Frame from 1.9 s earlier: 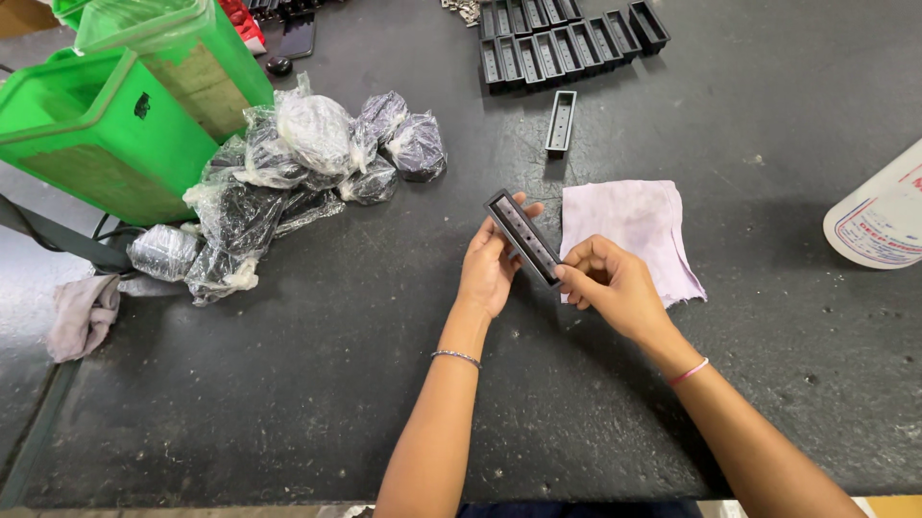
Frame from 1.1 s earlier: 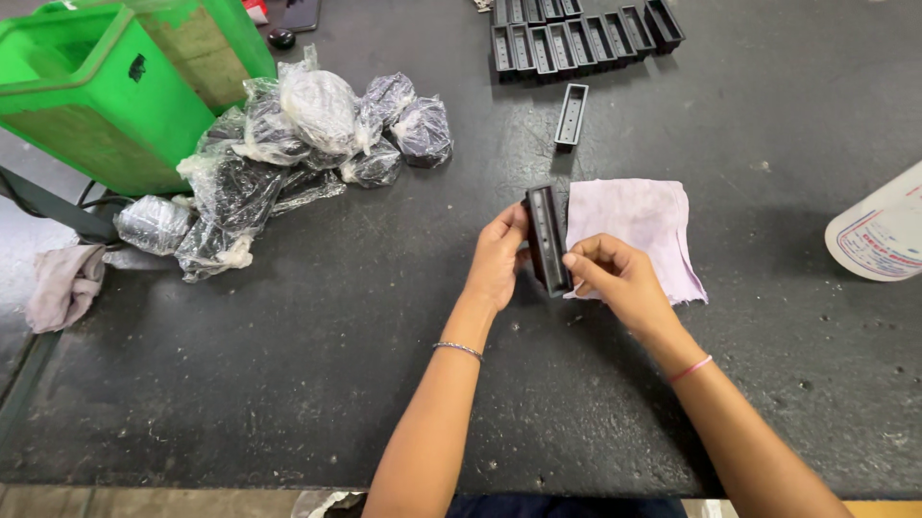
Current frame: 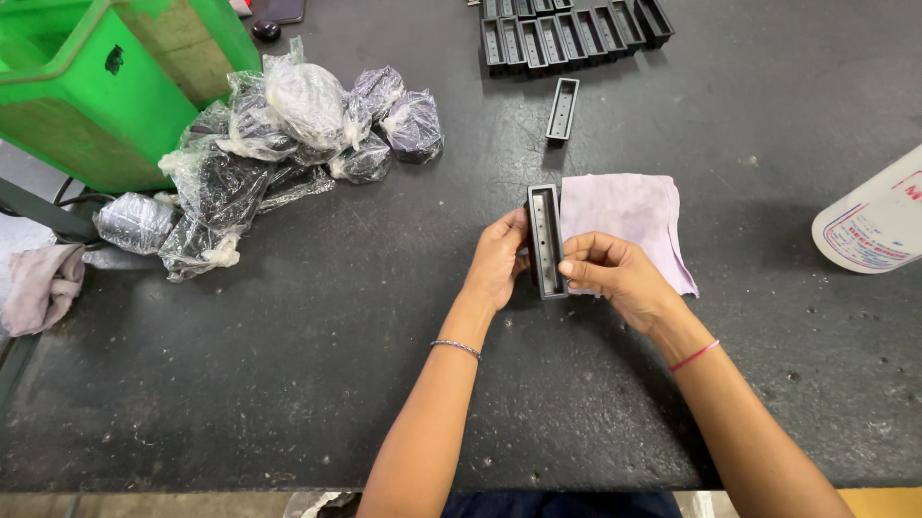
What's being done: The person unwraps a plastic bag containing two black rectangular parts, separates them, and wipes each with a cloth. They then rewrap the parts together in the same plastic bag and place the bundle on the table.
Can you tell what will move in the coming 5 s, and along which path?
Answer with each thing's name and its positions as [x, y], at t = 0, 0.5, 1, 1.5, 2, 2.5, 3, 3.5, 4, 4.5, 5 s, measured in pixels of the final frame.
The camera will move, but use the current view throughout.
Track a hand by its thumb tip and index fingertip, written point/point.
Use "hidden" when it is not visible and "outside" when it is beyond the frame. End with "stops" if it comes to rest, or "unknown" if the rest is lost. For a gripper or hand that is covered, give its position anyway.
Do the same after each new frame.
black rectangular plastic tray: [546, 242] [547, 240] [586, 251] outside outside stops
pale pink cloth: [625, 232] [625, 232] [625, 232] [625, 232] [625, 232] [625, 232] [620, 238] [606, 249] [723, 228] [729, 239] [729, 239]
knotted clear plastic bag of dark parts: [413, 127] [413, 127] [413, 127] [413, 127] [413, 127] [413, 127] [413, 127] [413, 127] [413, 127] [424, 119] [526, 239]
left hand: [522, 212]/[542, 218] [520, 209]/[542, 215] [555, 227]/[571, 220] [522, 220]/[529, 210] [505, 220]/[512, 212] [510, 221]/[517, 214] [525, 219]/[520, 207] [591, 222]/[563, 185] [482, 166]/[449, 150] [455, 136]/[418, 99] [525, 239]/[484, 185]
right hand: [569, 266]/[563, 254] [572, 261]/[564, 251] [585, 301]/[601, 262] outside outside [674, 223]/[684, 208] [657, 198]/[697, 180] [613, 218]/[619, 212] [758, 188]/[804, 179] [661, 197]/[672, 185] [597, 233]/[595, 223]

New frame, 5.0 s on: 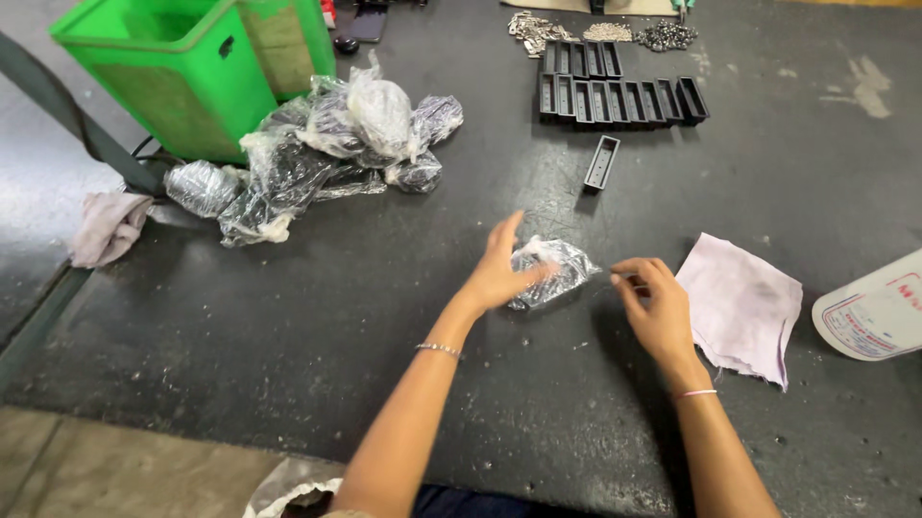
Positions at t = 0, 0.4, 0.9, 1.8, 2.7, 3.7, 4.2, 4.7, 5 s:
knotted clear plastic bag of dark parts: [550, 272] [554, 275] [584, 277] [605, 299] [593, 307] [599, 323] [594, 323] [586, 329] [585, 330]
left hand: [549, 272]/[519, 217] [543, 262]/[541, 237] [571, 263]/[587, 242] [589, 268]/[599, 258] [579, 277]/[599, 276] [600, 292]/[601, 276] [592, 289]/[587, 279] [585, 298]/[586, 291] [586, 300]/[588, 292]
right hand: [617, 279]/[617, 269] [616, 275]/[617, 267] [604, 276]/[610, 251] [629, 272]/[628, 275] [607, 292]/[611, 270] [612, 291]/[613, 281] [605, 290]/[607, 271] [596, 299]/[597, 285] [600, 294]/[598, 284]

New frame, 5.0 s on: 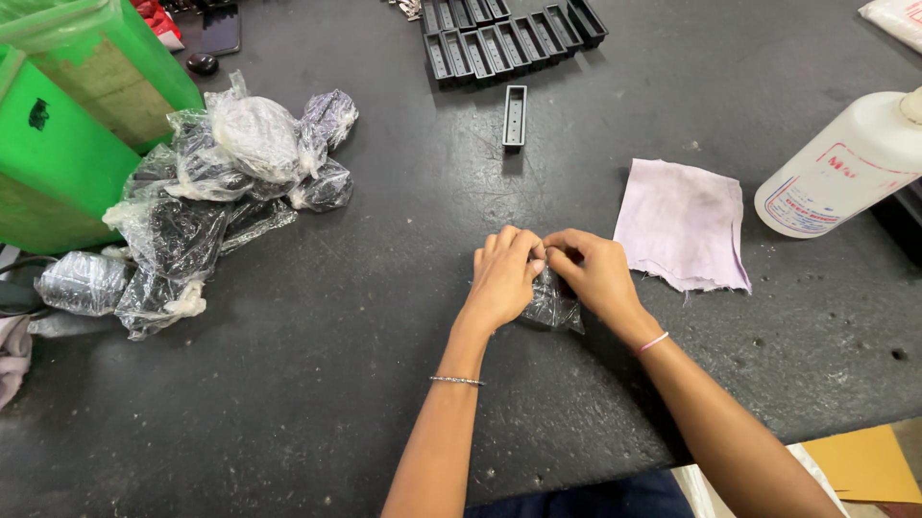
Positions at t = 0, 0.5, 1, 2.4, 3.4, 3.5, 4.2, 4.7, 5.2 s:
knotted clear plastic bag of dark parts: [549, 295] [544, 293] [546, 291] [545, 299] [560, 278] [561, 279] [524, 265] [529, 278] [540, 248]
left hand: [541, 263]/[540, 255] [535, 271]/[533, 253] [540, 260]/[537, 248] [535, 264]/[535, 255] [554, 264]/[545, 238] [560, 263]/[546, 239] [517, 227]/[525, 223] [515, 246]/[536, 232] [531, 250]/[525, 242]
right hand: [552, 253]/[548, 243] [551, 254]/[546, 244] [554, 256]/[549, 239] [549, 252]/[542, 253] [572, 226]/[568, 227] [567, 230]/[564, 230] [567, 234]/[558, 221] [547, 269]/[544, 246] [559, 246]/[568, 238]

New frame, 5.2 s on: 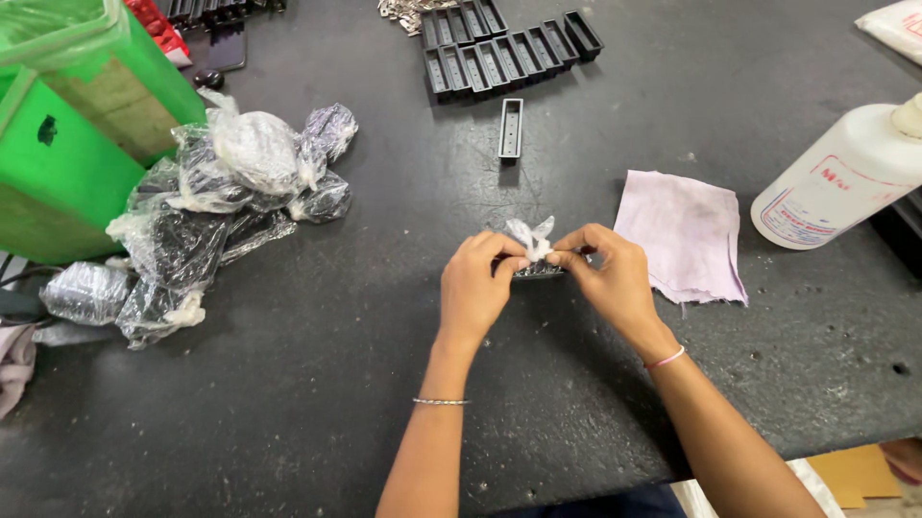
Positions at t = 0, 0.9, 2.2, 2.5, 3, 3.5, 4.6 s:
knotted clear plastic bag of dark parts: [534, 259] [535, 263] [560, 268] [560, 278] [541, 260] [542, 263] [551, 258]
left hand: [526, 261]/[520, 253] [521, 249]/[513, 251] [532, 263]/[529, 262] [543, 270]/[544, 251] [531, 264]/[525, 262] [532, 263]/[538, 248] [536, 258]/[533, 242]
right hand: [554, 257]/[563, 249] [554, 254]/[566, 249] [574, 235]/[578, 234] [563, 242]/[570, 240] [553, 268]/[560, 254] [555, 268]/[556, 249] [551, 264]/[562, 240]

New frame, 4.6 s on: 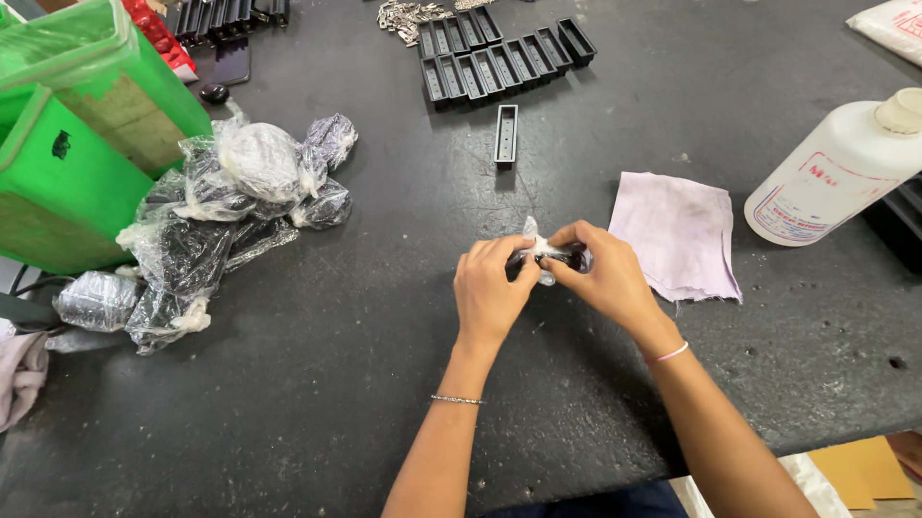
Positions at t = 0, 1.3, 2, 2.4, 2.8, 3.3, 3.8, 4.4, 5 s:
knotted clear plastic bag of dark parts: [546, 259] [537, 258] [527, 277] [526, 285] [531, 278] [513, 253] [517, 254] [525, 253] [536, 253]
left hand: [531, 259]/[528, 244] [534, 249]/[536, 242] [507, 254]/[510, 253] [515, 257]/[506, 251] [518, 250]/[508, 246] [518, 260]/[506, 246] [491, 251]/[492, 248] [515, 263]/[508, 251] [522, 259]/[515, 260]
right hand: [547, 265]/[557, 242] [553, 248]/[562, 251] [541, 272]/[534, 242] [538, 275]/[535, 256] [547, 266]/[549, 255] [534, 265]/[540, 258] [534, 272]/[536, 259] [540, 269]/[544, 256] [550, 245]/[552, 240]

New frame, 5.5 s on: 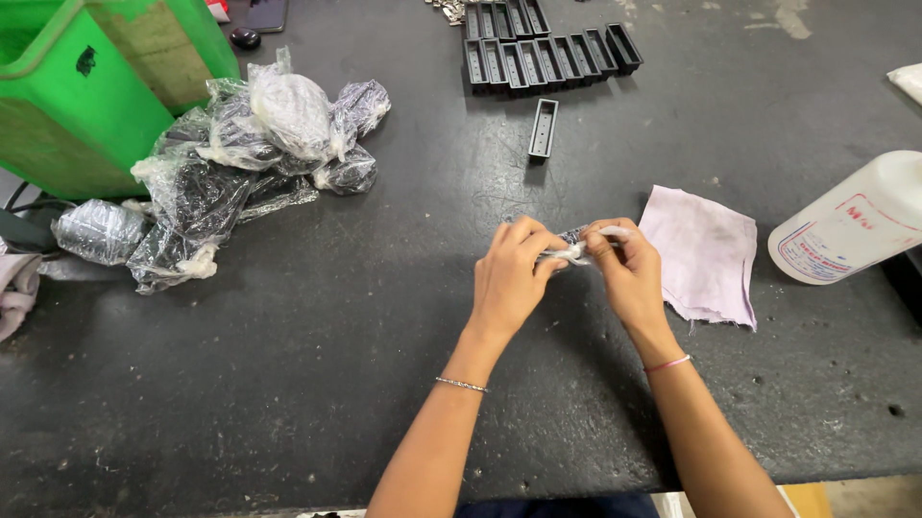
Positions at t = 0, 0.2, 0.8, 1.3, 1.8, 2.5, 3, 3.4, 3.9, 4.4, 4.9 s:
knotted clear plastic bag of dark parts: [571, 248] [571, 245] [561, 241] [564, 240] [562, 244] [552, 258] [543, 271] stops
left hand: [564, 261]/[560, 248] [566, 263]/[557, 255] [560, 265]/[555, 253] [560, 274]/[556, 255] [558, 276]/[550, 252] [542, 239]/[549, 217] [550, 248]/[529, 243] [549, 249]/[533, 244] [540, 266]/[532, 246] [533, 243]/[525, 240] [534, 237]/[527, 236]
right hand: [589, 235]/[587, 234] [592, 236]/[609, 233] [578, 256]/[573, 235] [578, 266]/[573, 246] [578, 260]/[581, 240] [560, 255]/[567, 225] [547, 272]/[565, 242] [545, 278]/[552, 260] [554, 270]/[557, 263] [553, 273]/[550, 267] [543, 277]/[546, 265]

